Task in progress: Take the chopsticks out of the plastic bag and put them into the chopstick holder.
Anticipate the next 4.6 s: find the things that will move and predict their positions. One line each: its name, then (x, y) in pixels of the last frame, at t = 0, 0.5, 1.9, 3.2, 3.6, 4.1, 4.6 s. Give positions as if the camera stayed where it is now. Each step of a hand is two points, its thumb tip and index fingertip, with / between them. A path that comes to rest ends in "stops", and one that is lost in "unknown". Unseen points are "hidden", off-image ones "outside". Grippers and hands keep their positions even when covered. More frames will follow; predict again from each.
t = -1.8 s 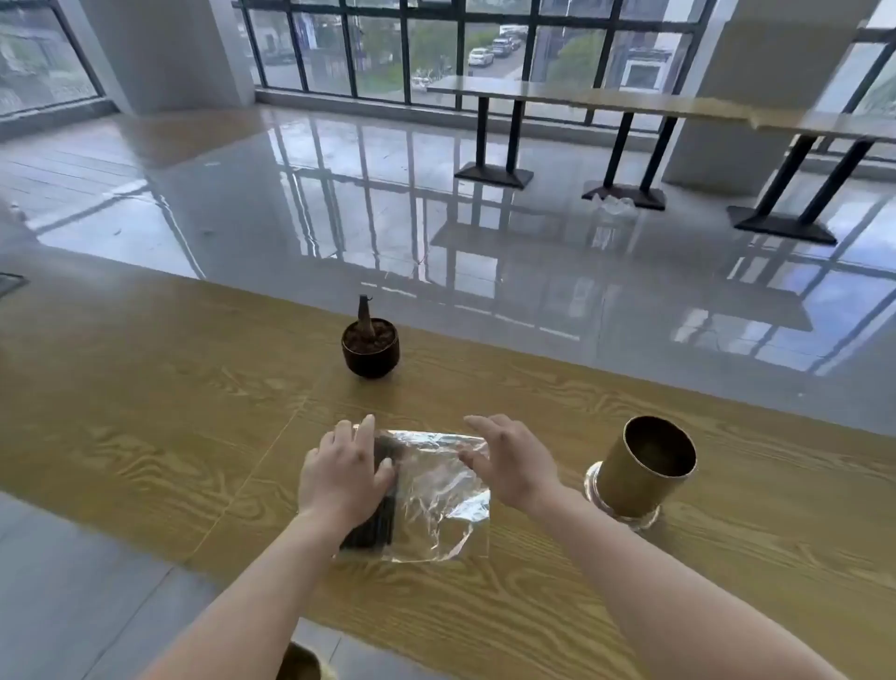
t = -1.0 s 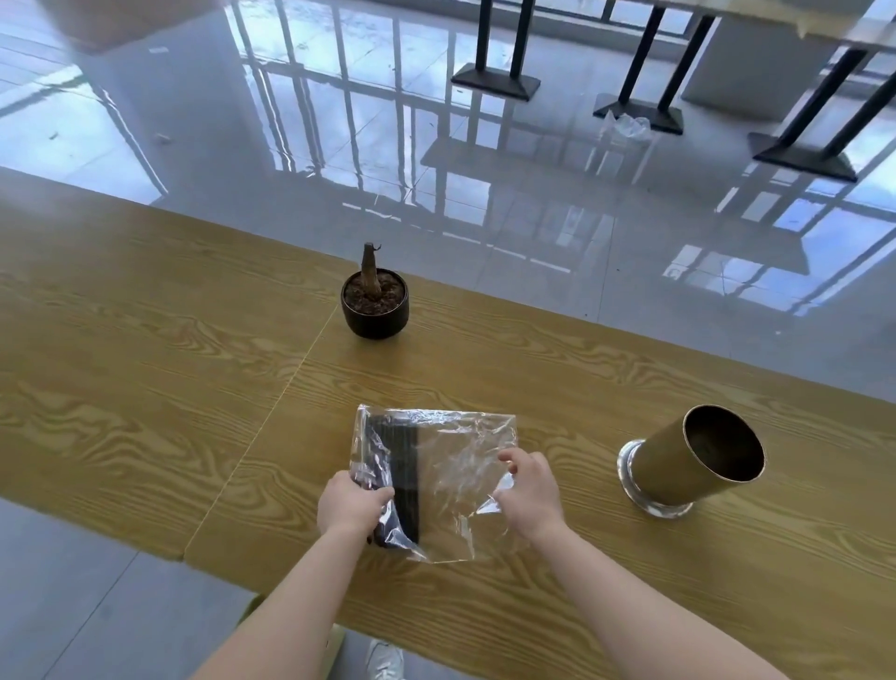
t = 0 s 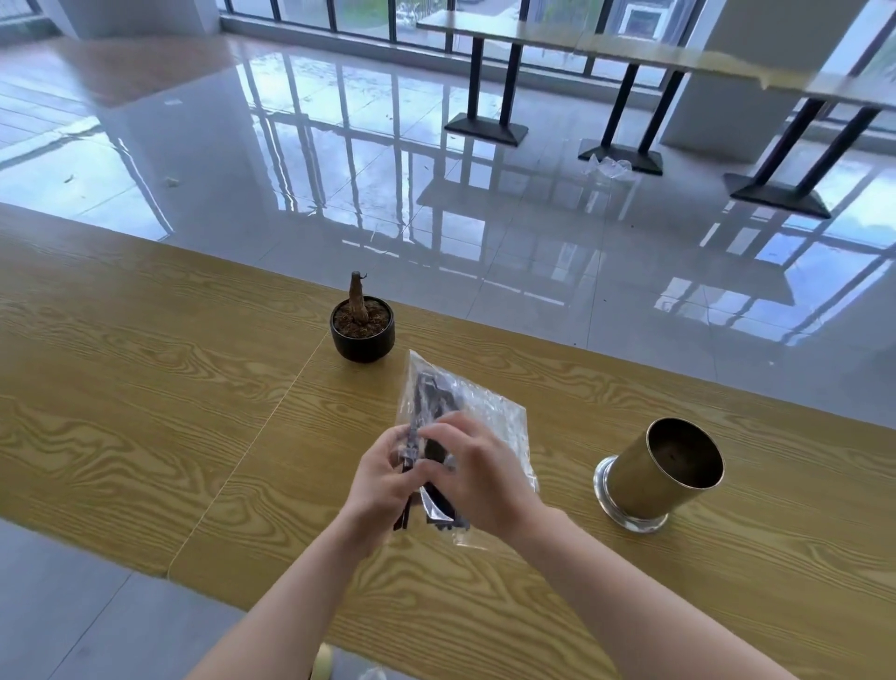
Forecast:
clear plastic bag: (465, 435) (444, 411) (512, 428) (500, 385) (488, 376) (489, 361) (517, 349)
bundle of black chopsticks: (431, 451) (440, 437) (479, 478) (477, 461) (468, 449) (494, 457) (525, 455)
left hand: (436, 467)/(431, 435) (441, 471)/(438, 407) (467, 491)/(462, 464) (447, 476)/(441, 453) (457, 471)/(450, 450) (475, 440)/(477, 429) (514, 424)/(505, 415)
right hand: (419, 459)/(420, 429) (412, 436)/(427, 418) (527, 270)/(522, 279) (593, 284)/(598, 241) (568, 336)/(607, 315) (558, 370)/(551, 367) (645, 388)/(661, 328)

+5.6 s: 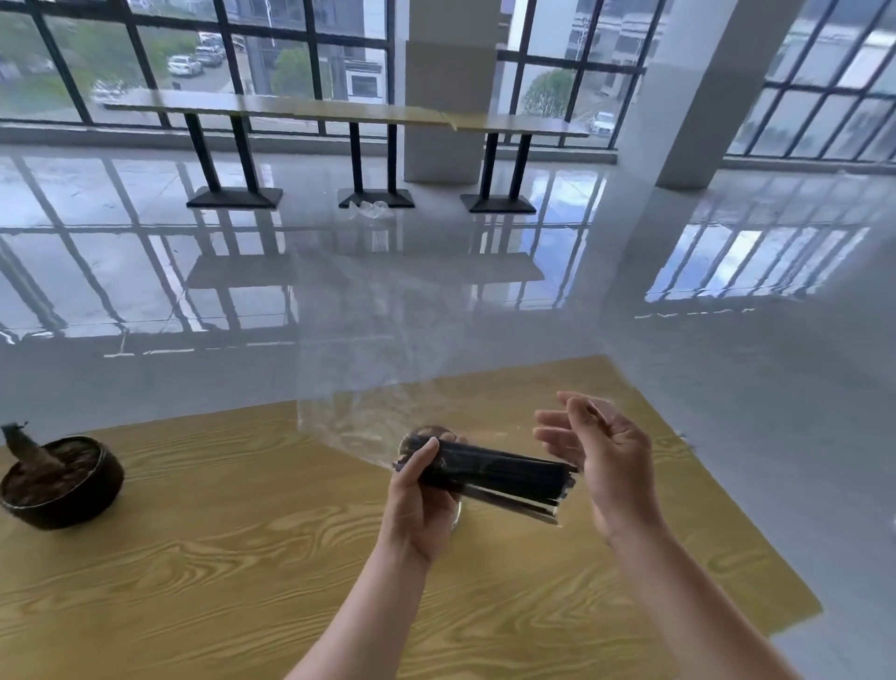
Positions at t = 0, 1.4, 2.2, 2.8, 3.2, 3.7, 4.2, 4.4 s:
clear plastic bag: (434, 386) (560, 403) (526, 383) (504, 365) (502, 367) (502, 368) (491, 350) (482, 350)
bundle of black chopsticks: (487, 474) (616, 476) (562, 446) (540, 439) (530, 437) (522, 431) (492, 427) (481, 430)
left hand: (447, 444)/(452, 435) (586, 456)/(587, 460) (543, 429)/(555, 437) (510, 424)/(525, 428) (507, 420)/(525, 424) (496, 419)/(519, 424) (492, 426)/(512, 429) (488, 428)/(508, 429)
right hand: (574, 402)/(560, 400) (686, 386)/(675, 390) (626, 332)/(619, 339) (580, 326)/(578, 314) (605, 380)/(600, 365) (615, 377)/(614, 369) (597, 333)/(590, 334) (577, 323)/(571, 325)

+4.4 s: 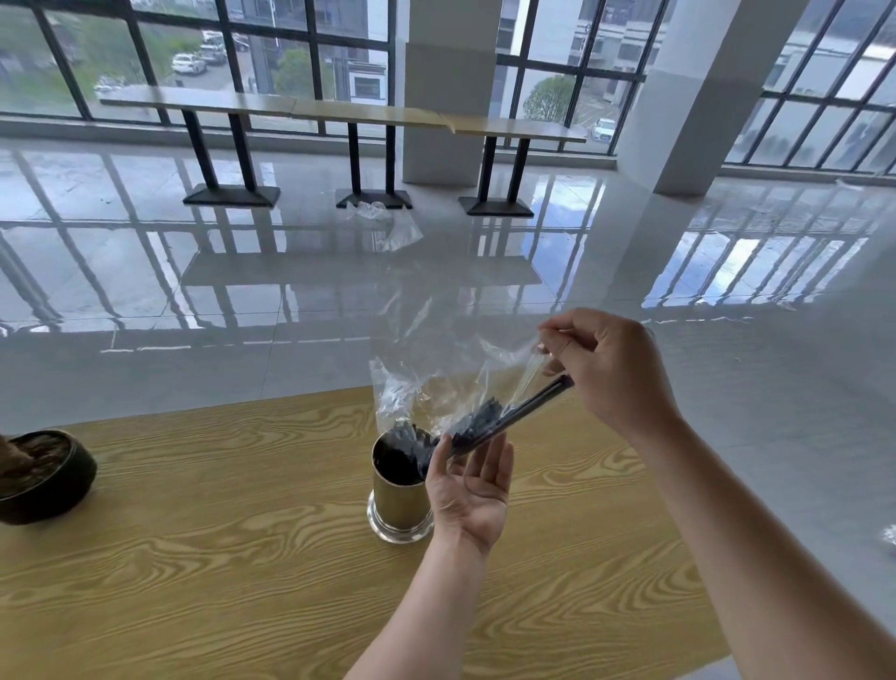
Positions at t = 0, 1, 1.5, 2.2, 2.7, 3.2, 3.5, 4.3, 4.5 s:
clear plastic bag: (455, 351) (434, 353) (429, 341) (449, 313) (438, 303) (447, 318) (451, 319) (430, 323) (430, 323)
bundle of black chopsticks: (451, 432) (407, 448) (404, 451) (409, 448) (403, 449) (405, 453) (410, 456) (412, 439) (412, 439)
left hand: (461, 430)/(484, 432) (433, 459)/(464, 464) (423, 477)/(398, 457) (434, 456)/(412, 428) (428, 455)/(409, 446) (419, 469)/(408, 434) (400, 466)/(417, 441) (415, 445)/(412, 429) (414, 451)/(411, 453)
right hand: (547, 325)/(541, 326) (520, 316)/(512, 317) (535, 289)/(526, 289) (560, 288)/(550, 289) (468, 369)/(476, 343) (502, 363)/(495, 363) (502, 370)/(494, 364) (486, 364)/(479, 360) (482, 364)/(477, 367)

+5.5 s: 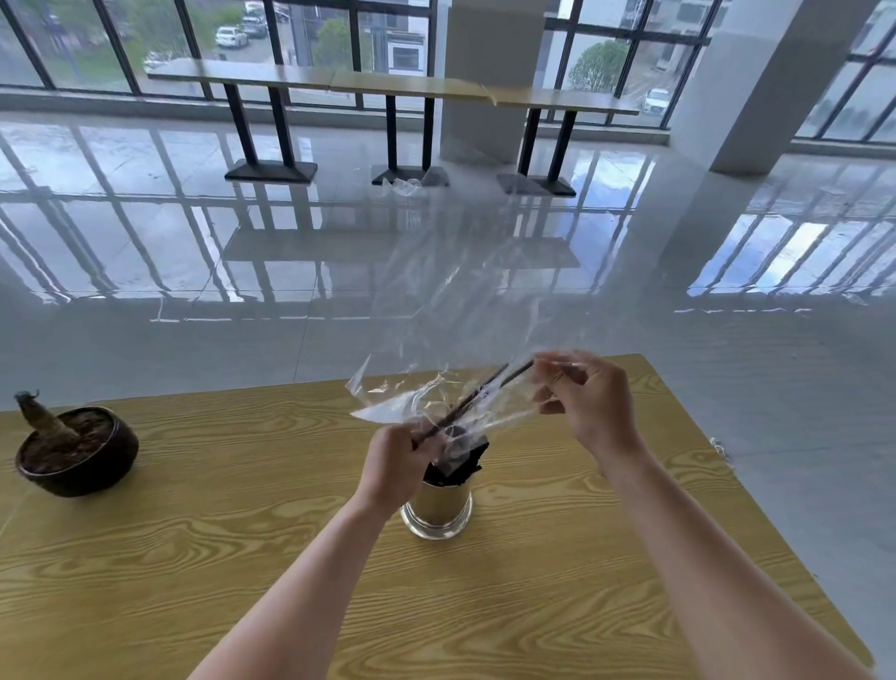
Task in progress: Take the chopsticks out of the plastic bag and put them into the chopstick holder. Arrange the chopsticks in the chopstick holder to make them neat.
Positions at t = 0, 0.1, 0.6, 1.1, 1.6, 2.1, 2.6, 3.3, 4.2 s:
clear plastic bag: (469, 336) (475, 335) (504, 321) (591, 322) (620, 381) (604, 405) (526, 356) (212, 449) (174, 581)
left hand: (440, 439)/(444, 443) (440, 438)/(445, 425) (441, 440)/(448, 427) (439, 437)/(441, 427) (448, 450)/(449, 439) (454, 436)/(444, 431) (434, 437)/(414, 406) (156, 540)/(131, 510) (100, 675)/outside
right hand: (538, 365)/(535, 356) (555, 353)/(545, 347) (607, 325)/(592, 321) (695, 347)/(686, 341) (665, 415)/(655, 413) (626, 439)/(626, 440) (555, 382)/(545, 372) (285, 476)/(285, 472) (301, 597)/(302, 599)

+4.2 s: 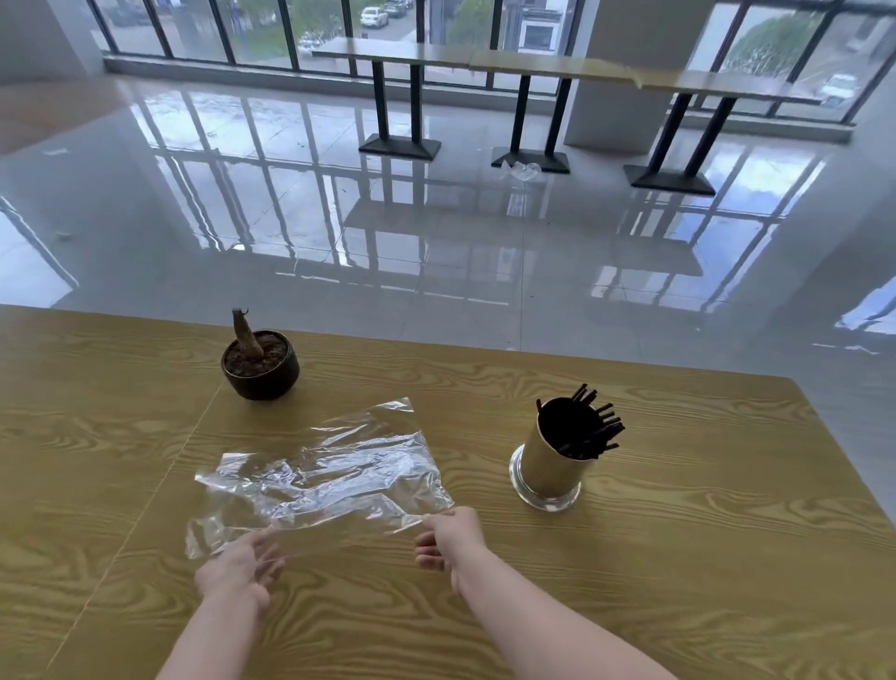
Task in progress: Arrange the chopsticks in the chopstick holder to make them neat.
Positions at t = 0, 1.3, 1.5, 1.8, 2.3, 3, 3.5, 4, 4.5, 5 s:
bundle of black chopsticks: (578, 425) (578, 425) (578, 425) (579, 420) (576, 408) (567, 405) (564, 413) stops
left hand: (274, 538)/(266, 541) (565, 465)/(520, 404) (573, 457)/(539, 417) (577, 447)/(569, 421) (560, 419)/(562, 422) (560, 416)/(567, 407) (558, 418)/(538, 379) (558, 400)/(542, 374) (562, 416)/(552, 392) (562, 411)/(544, 376)
right hand: (426, 525)/(426, 527) (601, 474)/(634, 450) (587, 466)/(645, 415) (581, 448)/(608, 408) (572, 426)/(595, 412) (556, 403)/(568, 406) (572, 411)/(576, 380) (558, 394)/(569, 403) (577, 392)/(590, 370) (575, 385)/(573, 368)

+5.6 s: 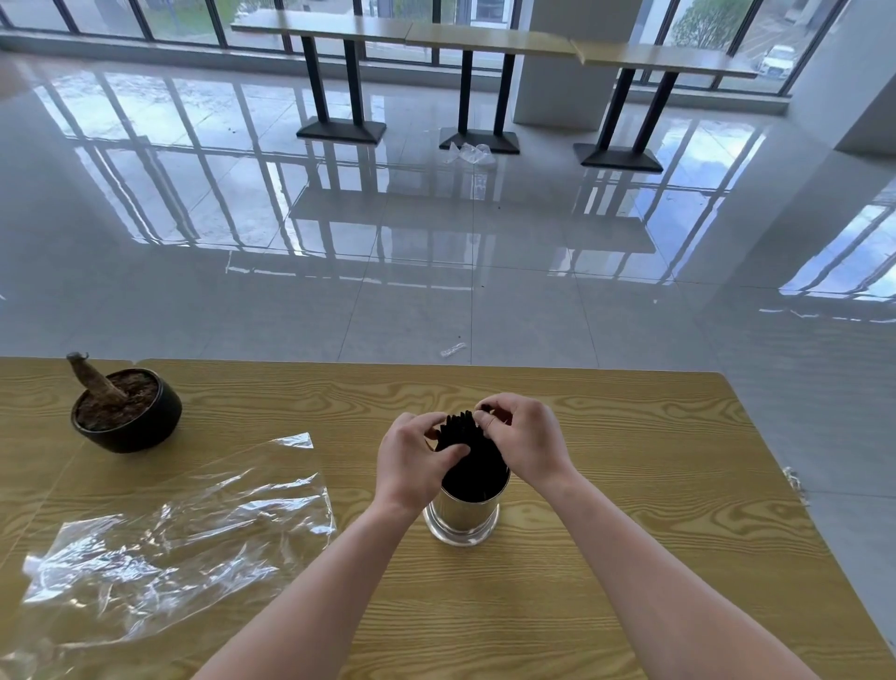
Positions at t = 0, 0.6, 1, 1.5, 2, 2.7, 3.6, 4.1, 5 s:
bundle of black chopsticks: (469, 453) (485, 462) (489, 466) (494, 471) (482, 463) (494, 474) (472, 452) stops
pair of black chopsticks: (484, 415) (549, 360) (475, 378) (499, 389) (513, 384) (511, 392) hidden hidden hidden
left hand: (467, 445)/(451, 415) (473, 409)/(473, 426) (484, 384)/(496, 399) (500, 422)/(500, 437) (481, 423)/(471, 412) (503, 428)/(501, 439) (454, 441)/(450, 437) (454, 439)/(454, 437) (453, 424)/(433, 416)
right hand: (477, 414)/(476, 415) (600, 345)/(592, 348) (531, 434)/(526, 430) (508, 368)/(500, 350) (519, 348)/(525, 341) (500, 379)/(497, 373) (482, 429)/(490, 403) (456, 406)/(451, 412) (567, 305)/(565, 306)

